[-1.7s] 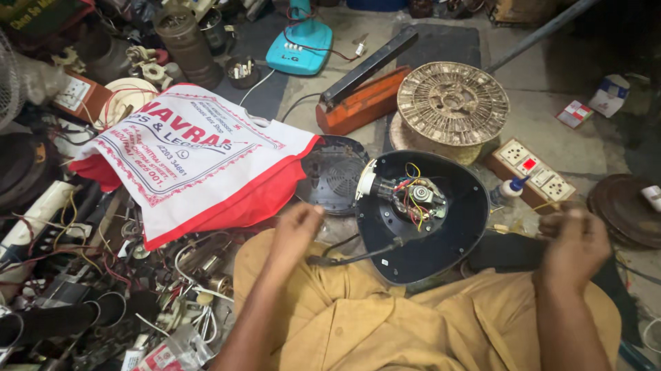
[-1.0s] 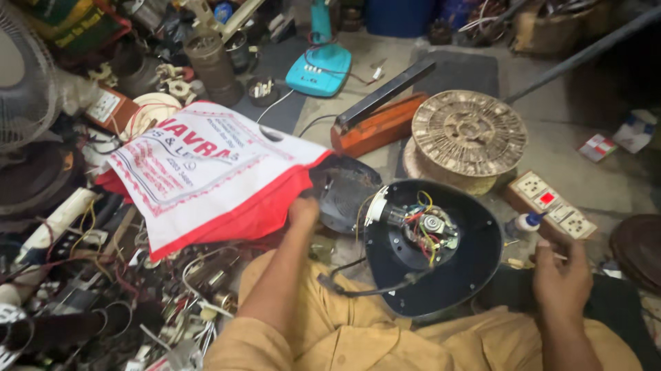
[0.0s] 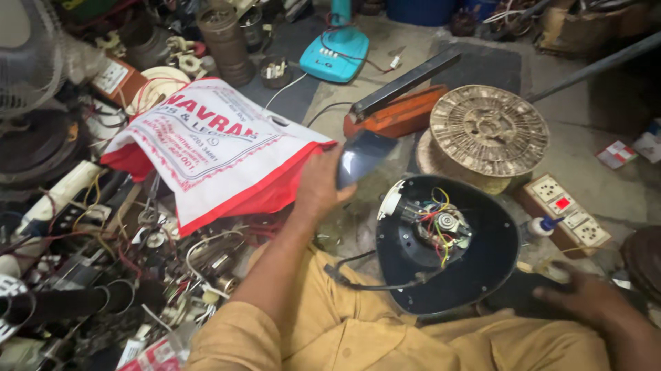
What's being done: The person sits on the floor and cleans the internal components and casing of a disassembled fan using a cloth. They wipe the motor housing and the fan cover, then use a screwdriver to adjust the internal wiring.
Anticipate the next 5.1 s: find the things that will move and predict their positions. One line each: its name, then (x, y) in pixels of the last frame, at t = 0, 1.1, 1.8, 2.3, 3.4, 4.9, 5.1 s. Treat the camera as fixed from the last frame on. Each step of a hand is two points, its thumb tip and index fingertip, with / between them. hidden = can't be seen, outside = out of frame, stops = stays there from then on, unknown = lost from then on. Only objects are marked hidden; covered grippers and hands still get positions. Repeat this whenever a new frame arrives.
dark vented plastic cover: (364, 157) (317, 121) outside outside outside outside outside
dark cleaning cloth: (537, 297) (584, 274) outside outside outside outside outside
left hand: (354, 182)/(339, 141) (284, 124)/(265, 104) outside outside outside outside outside
right hand: (540, 294)/(555, 264) (609, 237)/(616, 243) outside outside outside outside outside

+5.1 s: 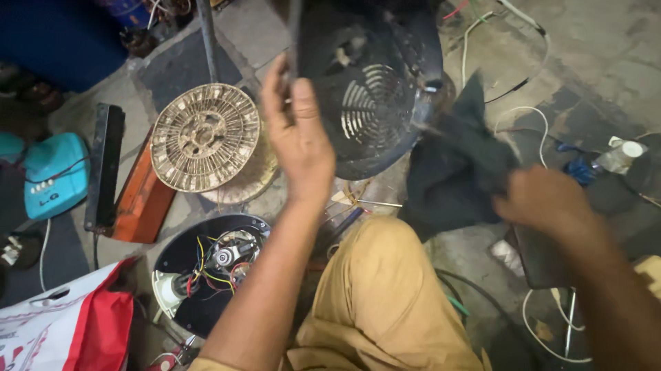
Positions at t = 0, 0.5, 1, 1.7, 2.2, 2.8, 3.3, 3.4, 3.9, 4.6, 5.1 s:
dark vented plastic cover: (367, 88) (243, 94) outside outside (54, 202) (326, 101) (431, 171) (428, 169) (412, 140) (359, 96) (393, 92)
dark cleaning cloth: (454, 170) (451, 186) (451, 186) (451, 186) (451, 186) (451, 186) (451, 186) (451, 186) (451, 186) (438, 147) (449, 153)
small black switch part: hidden (395, 183) (316, 139) hidden hidden hidden hidden hidden hidden hidden hidden
left hand: (304, 86)/(284, 59) (142, 120)/(134, 94) outside outside outside (295, 147)/(260, 101) (384, 175)/(412, 148) (379, 172)/(406, 143) (380, 161)/(396, 141) (368, 164)/(388, 151) (362, 159)/(381, 125)
right hand: (494, 213)/(506, 202) (390, 189)/(389, 183) (316, 151)/(317, 146) (152, 277)/(149, 271) (165, 199)/(165, 163) (430, 193)/(459, 158) (471, 153)/(458, 155) (476, 154)/(462, 153) (468, 161)/(462, 145) (421, 148)/(425, 135) (434, 140)/(428, 134)

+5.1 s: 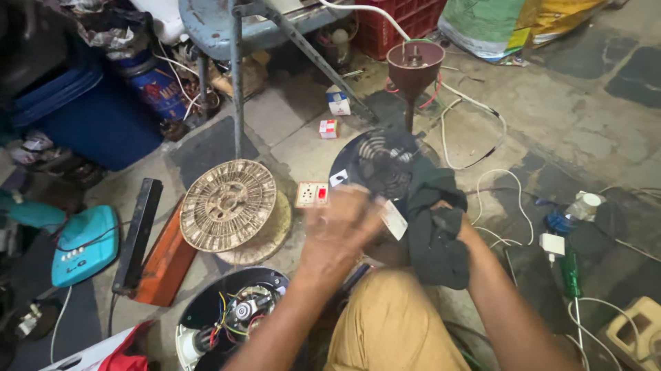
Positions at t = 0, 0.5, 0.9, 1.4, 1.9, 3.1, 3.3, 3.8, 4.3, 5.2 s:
dark vented plastic cover: (377, 175) (374, 181) (379, 190) (357, 201) (351, 199) (330, 204) (348, 162) (322, 208) (309, 191) (351, 204)
dark cleaning cloth: (436, 222) (443, 201) (460, 132) (441, 161) (423, 177) (321, 189) (300, 211) (367, 195) (417, 177) (443, 225)
left hand: (355, 237)/(367, 209) (384, 220)/(370, 203) (387, 228)/(373, 212) (348, 234)/(333, 217) (336, 237)/(323, 218) (313, 228)/(312, 214) (300, 224)/(304, 211) (313, 231)/(325, 220) (358, 241)/(348, 232) (308, 228)/(303, 213)
right hand: (420, 211)/(414, 206) (436, 201)/(447, 186) (417, 157)/(427, 146) (433, 146)/(442, 143) (432, 138)/(412, 143) (336, 235)/(330, 207) (351, 226)/(341, 195) (367, 220)/(364, 190) (375, 214)/(382, 202) (449, 181)/(454, 174)

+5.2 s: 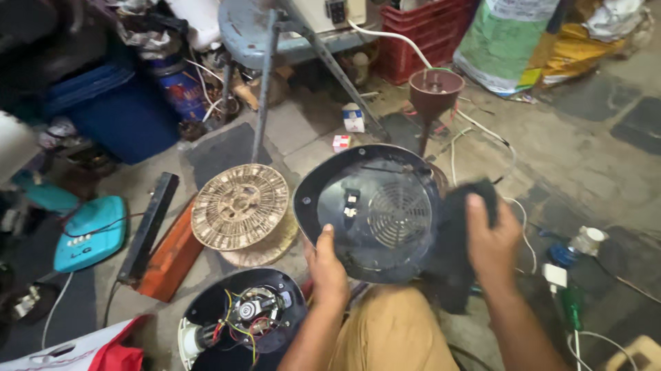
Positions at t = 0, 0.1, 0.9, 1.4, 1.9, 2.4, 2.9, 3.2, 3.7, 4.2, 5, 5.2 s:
dark vented plastic cover: (370, 213) (367, 213) (375, 233) (386, 225) (396, 216) (308, 215) (311, 207) (298, 192) (272, 186) (317, 206) (297, 209) (316, 215)
dark cleaning cloth: (460, 242) (491, 191) (455, 191) (451, 254) (466, 313) (441, 284) (441, 284) (441, 284) (458, 281) (374, 216) (382, 252) (348, 285)
left hand: (327, 232)/(321, 217) (336, 237)/(319, 219) (351, 251)/(334, 219) (352, 247)/(338, 217) (370, 251)/(364, 214) (279, 270)/(274, 221) (269, 251)/(237, 226) (278, 231)/(244, 220) (260, 229)/(232, 213) (311, 237)/(273, 229) (295, 246)/(261, 237) (316, 255)/(279, 243)
right hand: (468, 201)/(472, 196) (429, 192)/(443, 176) (409, 203)/(412, 177) (447, 197)/(443, 180) (479, 239)/(472, 231) (338, 195)/(340, 191) (340, 190)/(342, 178) (348, 202)/(351, 167) (447, 294)/(467, 269) (387, 225)/(397, 204) (409, 204)/(397, 205) (366, 217)/(378, 206)

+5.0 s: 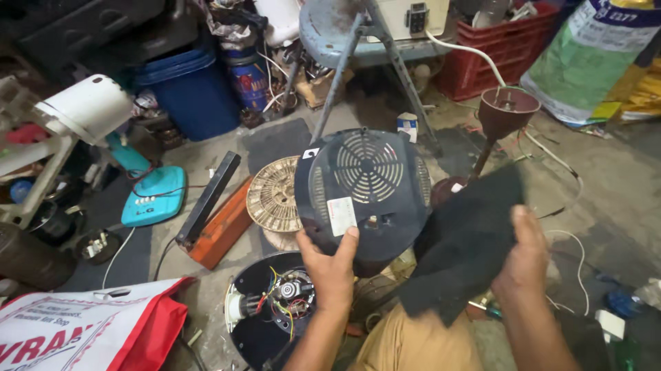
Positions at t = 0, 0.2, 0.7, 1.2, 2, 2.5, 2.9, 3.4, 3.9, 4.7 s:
dark vented plastic cover: (364, 196) (381, 205) (358, 243) (358, 226) (354, 223) (362, 217) (377, 223) (342, 193) (350, 212) (387, 194)
dark cleaning cloth: (467, 247) (421, 274) (477, 252) (435, 213) (415, 264) (414, 258) (409, 325) (431, 262) (407, 240) (423, 244)
left hand: (357, 231)/(324, 217) (376, 243)/(340, 226) (356, 238)/(412, 240) (373, 259)/(397, 261) (358, 251)/(388, 260) (367, 250)/(396, 270) (354, 241)/(377, 247) (359, 231)/(384, 228) (349, 239)/(371, 243) (355, 232)/(335, 206)
right hand: (483, 209)/(466, 208) (430, 215)/(443, 207) (502, 187)/(488, 187) (390, 240)/(402, 207) (398, 245)/(395, 220) (403, 243)/(402, 220) (375, 261)/(377, 253) (452, 230)/(443, 211) (384, 289)/(373, 243) (376, 279)/(372, 261)

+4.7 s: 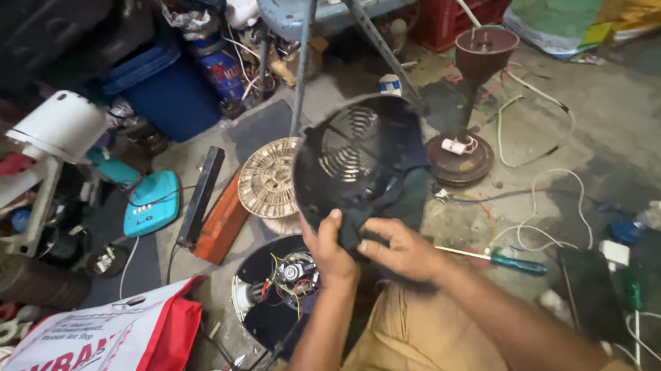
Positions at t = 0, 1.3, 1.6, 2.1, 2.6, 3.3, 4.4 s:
dark vented plastic cover: (359, 168) (358, 196) (365, 184) (370, 177) (325, 165) (281, 155) (280, 175)
dark cleaning cloth: (393, 211) (405, 266) (388, 198) (389, 257) (404, 217) (513, 250) hidden
left hand: (332, 211)/(312, 189) (300, 224)/(334, 204) (319, 219)/(333, 202) (320, 211)/(313, 207) (305, 195)/(280, 184) (267, 193)/(259, 166) (187, 343)/(175, 345)
right hand: (363, 253)/(358, 237) (420, 205)/(407, 199) (362, 176)/(371, 149) (368, 228)/(349, 218) (429, 196)/(416, 183) (517, 245)/(528, 222) (434, 221)/(438, 214)

